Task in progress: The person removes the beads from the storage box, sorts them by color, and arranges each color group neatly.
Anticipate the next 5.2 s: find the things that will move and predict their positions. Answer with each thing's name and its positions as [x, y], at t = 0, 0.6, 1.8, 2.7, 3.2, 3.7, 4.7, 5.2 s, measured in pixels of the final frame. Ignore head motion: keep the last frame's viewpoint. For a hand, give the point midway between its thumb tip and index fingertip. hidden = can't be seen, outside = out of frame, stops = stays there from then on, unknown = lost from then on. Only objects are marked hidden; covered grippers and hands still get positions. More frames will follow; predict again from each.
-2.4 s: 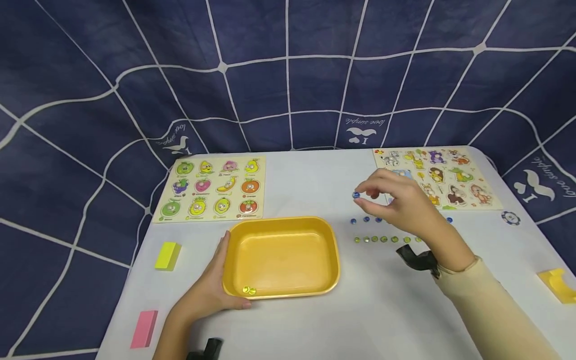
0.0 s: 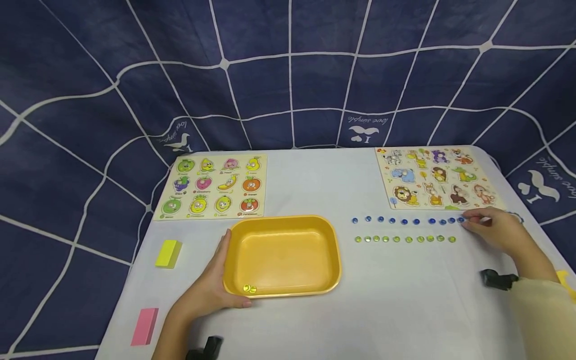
yellow-green bead: [247, 288] [247, 288] [247, 288] [247, 288] [246, 289] [248, 270] [386, 214] [466, 227]
right hand: [465, 221] [421, 201] [245, 269] [239, 293] [238, 294] [247, 274] [388, 222] [466, 226]

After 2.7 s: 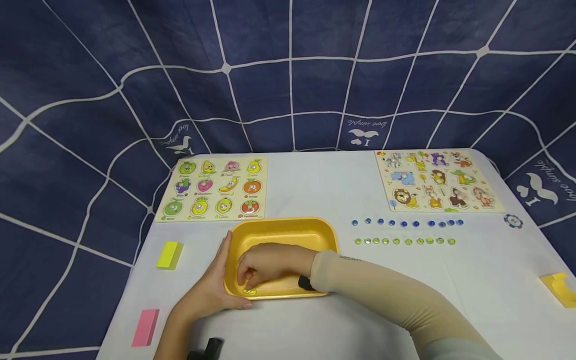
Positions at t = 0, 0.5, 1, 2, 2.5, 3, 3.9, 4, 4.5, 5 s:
yellow-green bead: [248, 291] [247, 289] [249, 270] [385, 215] [465, 228] [463, 237] stops
right hand: [240, 294] [238, 294] [247, 275] [387, 223] [464, 228] [463, 240] [462, 236] [456, 231] [369, 219] [286, 235]

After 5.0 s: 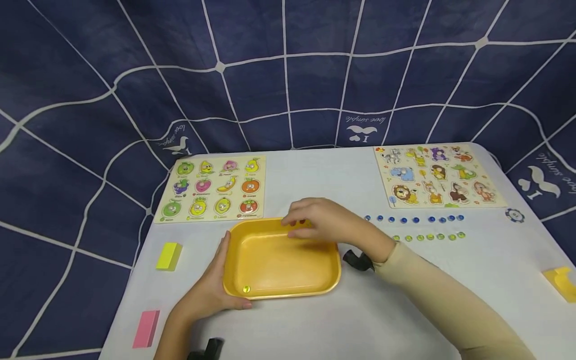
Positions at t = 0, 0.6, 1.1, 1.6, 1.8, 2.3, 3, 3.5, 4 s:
yellow-green bead: [247, 289] [247, 289] [247, 289] [247, 290] [249, 287] [273, 263] [387, 227] [458, 226] hidden
right hand: [283, 235] [246, 278] [245, 295] [245, 299] [248, 295] [272, 271] [388, 235] [457, 230] unknown

